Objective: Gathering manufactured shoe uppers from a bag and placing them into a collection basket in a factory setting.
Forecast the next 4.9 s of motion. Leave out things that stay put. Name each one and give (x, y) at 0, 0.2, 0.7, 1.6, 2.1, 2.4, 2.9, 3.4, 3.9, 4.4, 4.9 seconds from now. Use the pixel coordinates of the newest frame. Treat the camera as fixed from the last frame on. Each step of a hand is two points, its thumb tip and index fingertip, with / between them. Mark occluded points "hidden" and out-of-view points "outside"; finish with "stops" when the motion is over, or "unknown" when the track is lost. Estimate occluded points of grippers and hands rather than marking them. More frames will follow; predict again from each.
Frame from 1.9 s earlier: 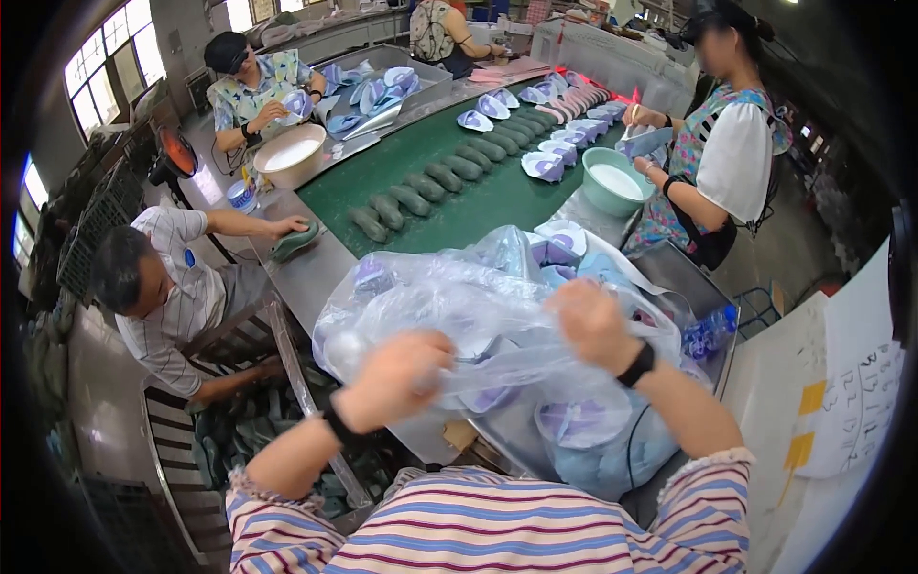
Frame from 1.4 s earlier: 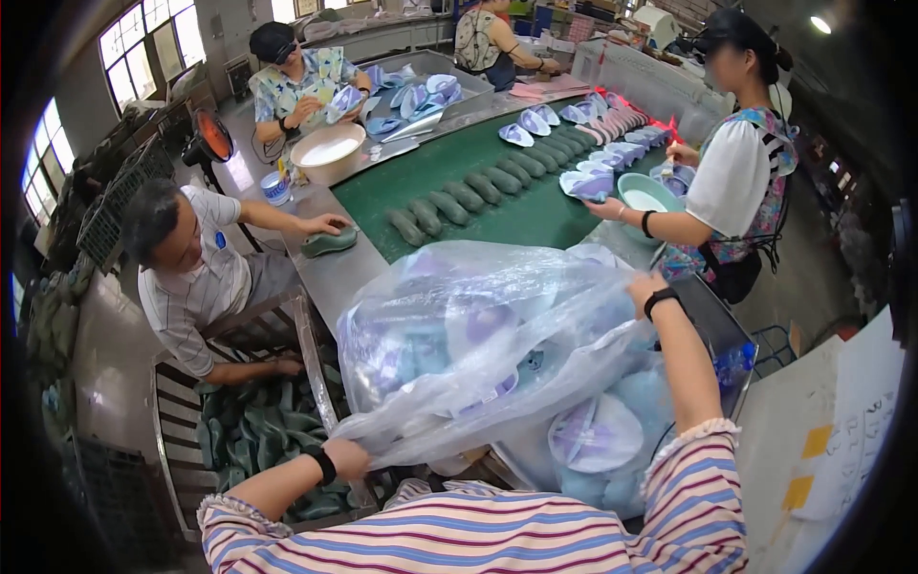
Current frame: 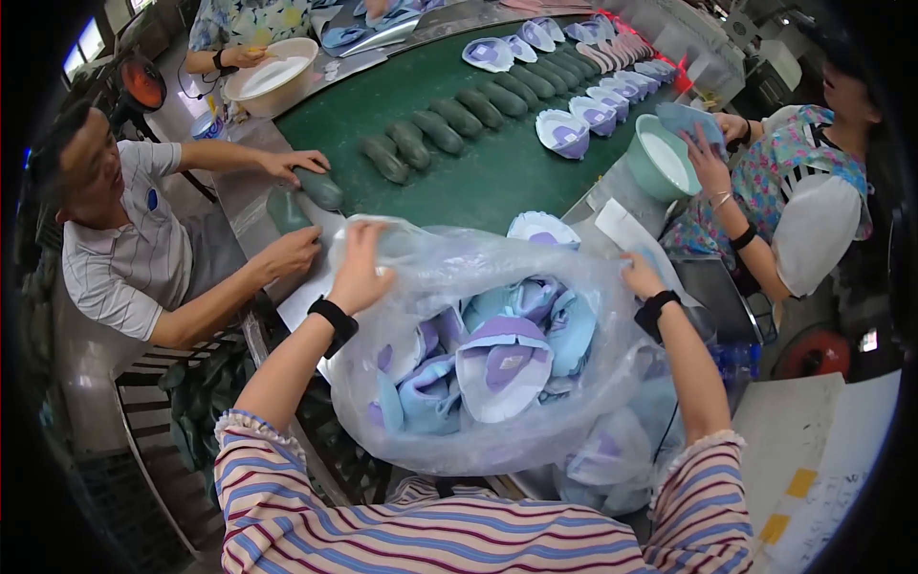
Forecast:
large clear plastic bag: (488, 352) (487, 352) (480, 349) (469, 348) (457, 369) stops
blue and purple shoe upper: hidden hidden (509, 305) (482, 321) (499, 341) (542, 349) (541, 382) (532, 388) (661, 386) (648, 281) (558, 227)
blue and purple shoe upper: hidden hidden hidden hidden (538, 264) (608, 309) (620, 308) (583, 309) (571, 287) (529, 270) (370, 201)
blue and purple shoe upper: hidden hidden hidden hidden hidden hidden (473, 238) (479, 215) (485, 195) (490, 177) hidden
left hand: (405, 267)/(393, 242) (420, 284)/(413, 240) (404, 259)/(390, 251) (349, 301)/(357, 289) (469, 339)/(488, 327) (495, 351)/(494, 335) (495, 339)/(498, 302) (488, 349)/(512, 336) (484, 282)/(498, 312) (463, 225)/(489, 223) (346, 199)/(356, 196)
right hand: (617, 272)/(620, 258) (547, 299)/(542, 256) (546, 263)/(536, 246) (520, 288)/(500, 296) (546, 326)/(523, 312) (584, 349)/(566, 346) (608, 361)/(602, 339) (559, 433)/(607, 371) (683, 417)/(671, 376) (688, 304)/(655, 273) (580, 232)/(582, 234)

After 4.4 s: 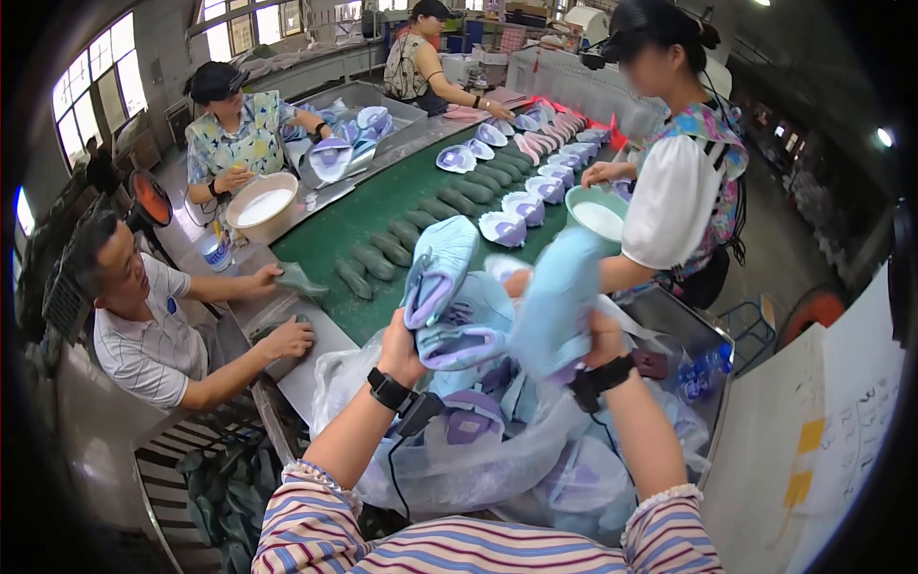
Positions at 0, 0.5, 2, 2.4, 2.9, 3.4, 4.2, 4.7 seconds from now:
blue and purple shoe upper: (556, 304) (508, 297) (451, 272) stops
blue and purple shoe upper: (466, 323) (351, 301) (315, 205) hidden hidden hidden hidden hidden
blue and purple shoe upper: (439, 268) hidden (473, 282) stops
blue and purple shoe upper: hidden hidden hidden (391, 382) (453, 362) (457, 333) (487, 323) (534, 270)
blue and purple shoe upper: hidden hidden hidden hidden (495, 375) (486, 387) (513, 368) (592, 323)
left hand: (413, 301)/(431, 296) (333, 302)/(340, 299) (399, 462)/(380, 441) (391, 449)/(364, 436) (389, 395)/(391, 385) (444, 373)/(462, 359) (473, 361)/(477, 343) (530, 288)/(518, 280)
right hand: (592, 309)/(561, 297) (526, 296)/(531, 298) (394, 406)/(379, 402) (410, 382)/(411, 377) (538, 374)/(523, 365) (517, 394)/(513, 379) (559, 359)/(544, 359) (619, 356)/(612, 344)

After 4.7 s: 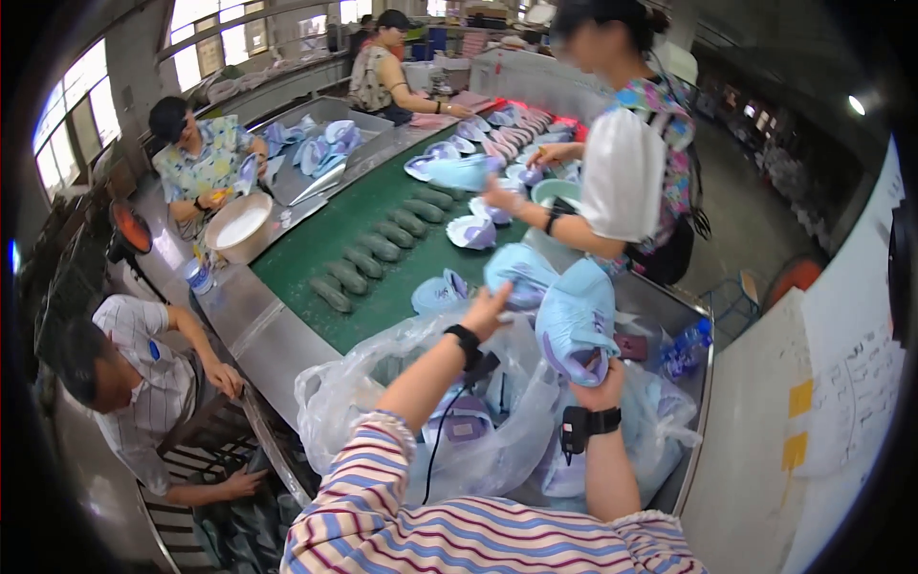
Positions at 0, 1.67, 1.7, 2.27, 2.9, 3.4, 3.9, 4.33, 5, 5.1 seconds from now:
large clear plastic bag: (430, 402) (430, 402) (430, 402) (430, 402) (430, 402) (430, 402) (436, 427) (435, 424) stops
blue and purple shoe upper: (519, 274) (501, 272) stops
blue and purple shoe upper: (578, 321) (502, 445) (504, 431) (515, 390) (579, 352) (620, 324) stops
blue and purple shoe upper: hidden (406, 418) (391, 416) (423, 424) (413, 324) (301, 253) stops
blue and purple shoe upper: hidden hidden hidden hidden hidden (393, 431) (393, 431) (401, 432) (410, 412) (403, 414)
left hand: (515, 292)/(503, 285) (378, 421)/(385, 416) (363, 408)/(367, 405) (385, 404)/(401, 387) (384, 319)/(386, 309) (412, 387)/(421, 365) (371, 451)/(394, 428) (388, 433)/(406, 420) (369, 438)/(373, 426) (371, 446)/(378, 437)
right hand: (606, 352)/(598, 341) (542, 463)/(522, 455) (545, 460)/(526, 452) (551, 440)/(547, 428) (582, 405)/(584, 376) (501, 422)/(494, 403) (457, 516)/(444, 516) (451, 503)/(439, 496) (457, 411)/(451, 399) (445, 412)/(442, 399)

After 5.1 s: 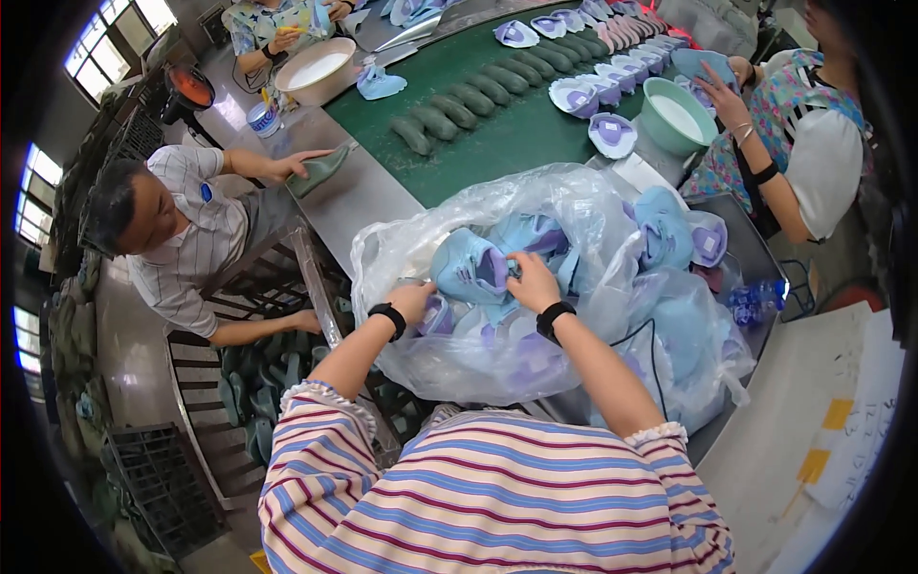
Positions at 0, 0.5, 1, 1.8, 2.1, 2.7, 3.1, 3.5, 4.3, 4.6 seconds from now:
blue and purple shoe upper: (435, 313) (436, 259) (506, 100) (534, 161) stops
blue and purple shoe upper: (470, 267) (514, 252) (546, 331) (445, 96) (410, 64) (410, 64) (410, 64) hidden hidden hidden
blue and purple shoe upper: hidden hidden hidden hidden hidden (547, 243) (546, 236) (543, 258) (585, 270) (709, 222)
blue and purple shoe upper: hidden hidden hidden hidden hidden hidden hidden hidden (545, 294) (549, 256)
left hand: (424, 302)/(432, 293) (396, 267)/(394, 266) (499, 134)/(497, 113) (423, 101)/(400, 82) (505, 198)/(513, 191) (514, 231)/(485, 241) (538, 239)/(528, 226) (510, 270)/(506, 243) (546, 291)/(528, 255) (504, 269)/(489, 240)
right hand: (513, 276)/(512, 261) (559, 271)/(567, 262) (586, 342)/(590, 319) (566, 283)/(561, 263) (569, 317)/(566, 298) (579, 277)/(577, 255) (567, 225)/(566, 204) (556, 255)/(556, 208) (635, 279)/(601, 262) (725, 256)/(713, 238)

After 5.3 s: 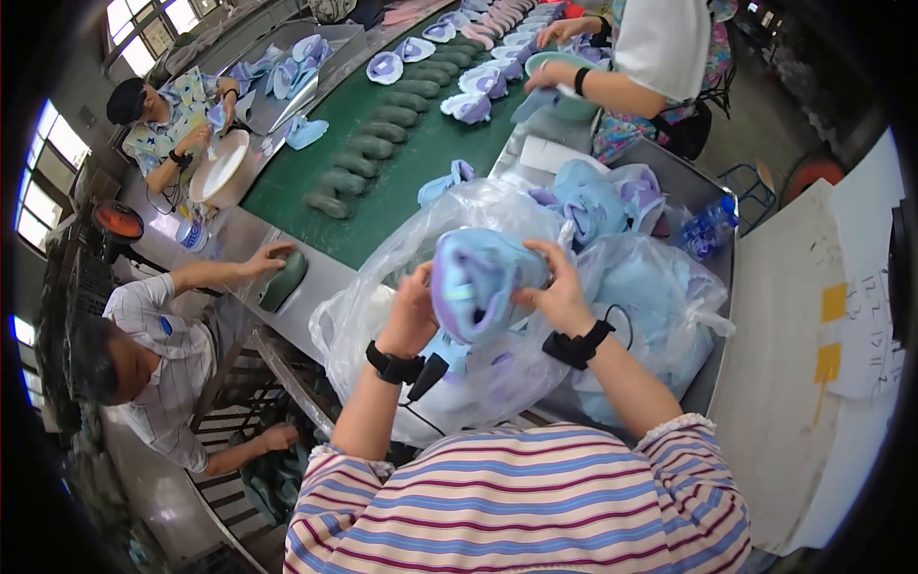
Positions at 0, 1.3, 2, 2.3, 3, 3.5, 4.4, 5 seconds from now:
blue and purple shoe upper: (485, 283) (506, 268) (601, 189) (635, 215) stops
blue and purple shoe upper: hidden hidden (461, 279) (461, 279) (466, 272) (491, 268) (438, 272) (289, 149)
blue and purple shoe upper: hidden hidden (429, 335) (429, 335) (490, 354) (511, 347) hidden hidden
left hand: (416, 272)/(452, 264) (484, 301)/(472, 272) (492, 386)/(494, 355) (476, 349)/(489, 336) (455, 312)/(454, 284) (475, 287)/(459, 287) (361, 270)/(370, 248) (254, 172)/(246, 170)
right hand: (512, 297)/(523, 249) (537, 297)/(528, 245) (616, 199)/(640, 181) (494, 335)/(473, 313) (502, 350)/(493, 321) (538, 344)/(531, 328) (514, 284)/(517, 265) (505, 360)/(500, 345)

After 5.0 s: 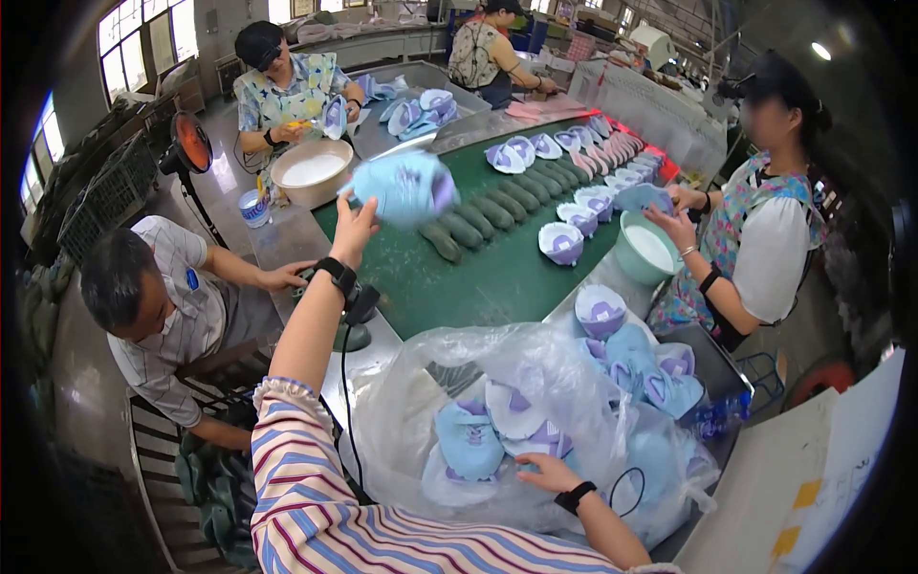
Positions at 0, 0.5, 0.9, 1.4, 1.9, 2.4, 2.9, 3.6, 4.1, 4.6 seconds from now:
blue and purple shoe upper: (469, 438) (474, 439) (469, 438) (492, 458) (481, 418) (509, 393) (618, 376) (710, 390) hidden hidden
blue and purple shoe upper: (524, 419) (522, 407) (536, 409) (543, 477) (551, 456) (550, 467) (574, 435) (716, 410) hidden hidden
blue and purple shoe upper: hidden hidden hidden hidden hidden hidden (487, 445) (471, 426) (538, 469) (612, 468)
blue and purple shoe upper: hidden hidden hidden hidden hidden hidden hidden hidden (464, 467) (466, 438)
left hand: (373, 201)/(361, 190) (459, 437)/(450, 398) (470, 474)/(446, 446) (488, 454)/(491, 411) (450, 413)/(460, 403) (473, 390)/(490, 385) (520, 426)/(525, 411) (470, 439)/(450, 409) (495, 414)/(496, 395) (454, 431)/(457, 435)
right hand: (518, 477)/(517, 461) (506, 430)/(507, 390) (531, 433)/(515, 410) (580, 471)/(564, 448) (590, 444)/(587, 414) (605, 464)/(592, 432) (635, 429)/(639, 403) (739, 426)/(744, 408) (564, 491)/(566, 474) (613, 463)/(623, 442)

